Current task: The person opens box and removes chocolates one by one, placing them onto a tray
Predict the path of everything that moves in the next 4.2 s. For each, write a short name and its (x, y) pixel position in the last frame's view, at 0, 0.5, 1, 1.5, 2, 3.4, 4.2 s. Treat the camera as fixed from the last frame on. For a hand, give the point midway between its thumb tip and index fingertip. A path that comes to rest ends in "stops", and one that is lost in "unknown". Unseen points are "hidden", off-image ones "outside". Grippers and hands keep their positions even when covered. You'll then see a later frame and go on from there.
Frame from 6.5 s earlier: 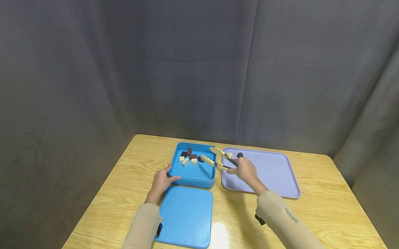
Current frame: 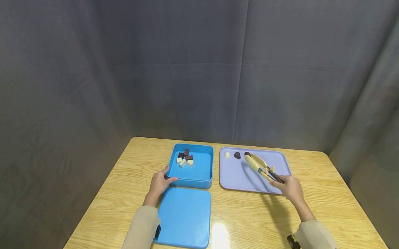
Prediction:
cream and black tongs: (264, 169) (265, 169) (264, 168) (263, 168) (262, 167) (258, 165) (243, 164)
right hand: (269, 176) (270, 176) (267, 175) (266, 175) (265, 176) (262, 170) (250, 169)

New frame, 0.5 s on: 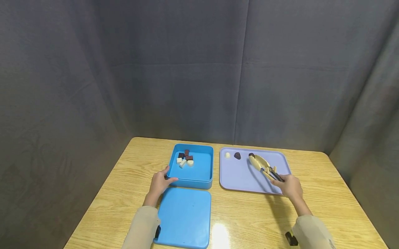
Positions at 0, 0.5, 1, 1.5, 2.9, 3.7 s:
cream and black tongs: (266, 169) (264, 169) (263, 168) (262, 167) (258, 165) (244, 164)
right hand: (270, 177) (268, 175) (266, 175) (265, 177) (262, 170) (251, 169)

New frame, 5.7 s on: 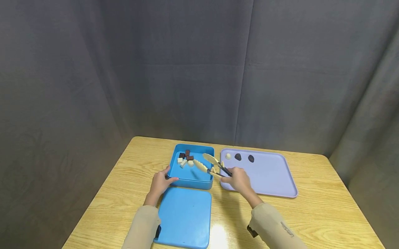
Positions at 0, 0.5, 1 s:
cream and black tongs: (214, 168) (210, 167) (206, 167)

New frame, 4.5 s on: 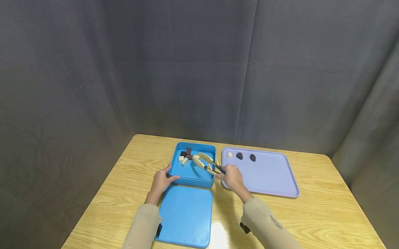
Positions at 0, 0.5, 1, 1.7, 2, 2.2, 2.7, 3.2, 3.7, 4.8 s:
cream and black tongs: (209, 165) (213, 164) (219, 163) (231, 163) (238, 164) (240, 166) (244, 169) (245, 173) stops
round white chocolate: (196, 158) (199, 155) (204, 153) (216, 151) (223, 151) (227, 153) (231, 158) (231, 162) stops
right hand: (217, 173) (220, 171) (226, 170) (237, 169) (243, 170) (247, 171) (250, 175) stops

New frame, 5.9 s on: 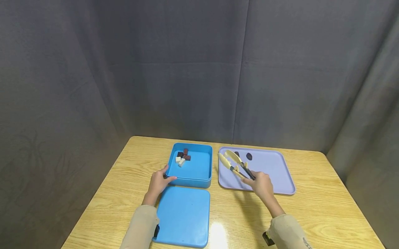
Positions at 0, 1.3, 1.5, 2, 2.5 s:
cream and black tongs: (237, 167) (220, 165) (219, 165) (213, 165) (210, 163)
right hand: (244, 172) (228, 171) (226, 172) (222, 173) (217, 170)

